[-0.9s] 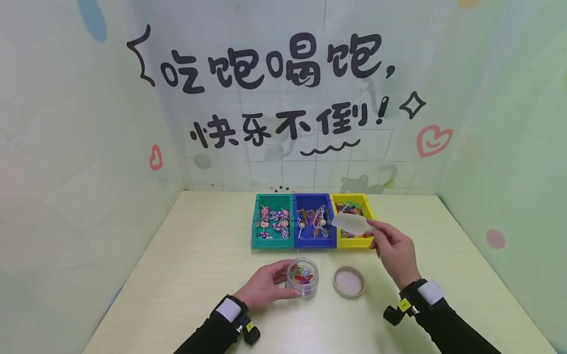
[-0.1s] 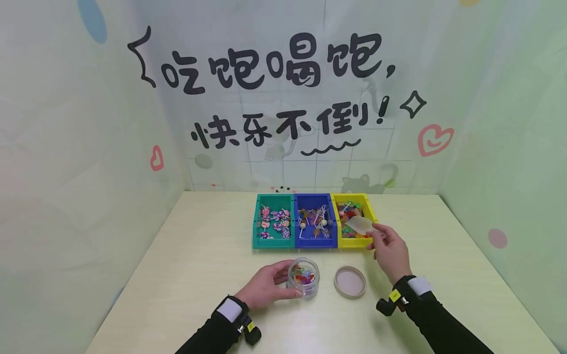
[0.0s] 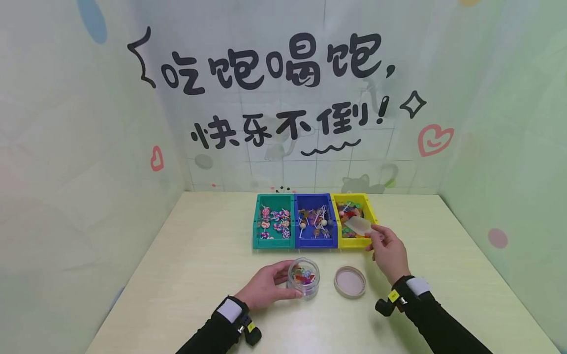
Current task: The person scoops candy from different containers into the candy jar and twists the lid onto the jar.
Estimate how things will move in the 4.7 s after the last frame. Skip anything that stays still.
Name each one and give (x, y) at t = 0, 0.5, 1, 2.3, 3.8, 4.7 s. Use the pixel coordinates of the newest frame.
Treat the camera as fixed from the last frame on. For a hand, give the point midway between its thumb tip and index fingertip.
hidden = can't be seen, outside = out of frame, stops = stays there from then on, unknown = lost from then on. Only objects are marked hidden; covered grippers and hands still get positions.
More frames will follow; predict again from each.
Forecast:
round pale pink jar lid: (350, 282) (350, 282) (350, 282) (350, 281) (350, 254) (325, 251)
right hand: (365, 226) (367, 232) (379, 238) (342, 277) (346, 249) (318, 247)

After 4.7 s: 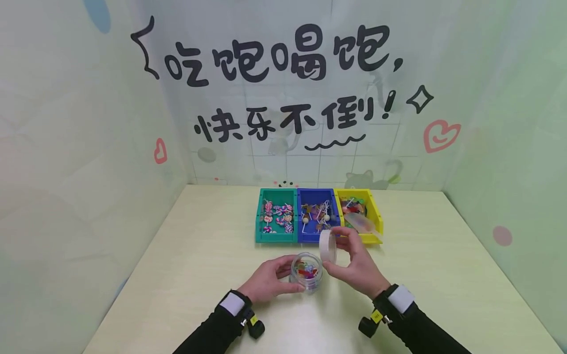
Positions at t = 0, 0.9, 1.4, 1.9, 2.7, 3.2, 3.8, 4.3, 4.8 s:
round pale pink jar lid: (328, 247) (308, 265) stops
right hand: (321, 243) (299, 265) (298, 271) (303, 271) stops

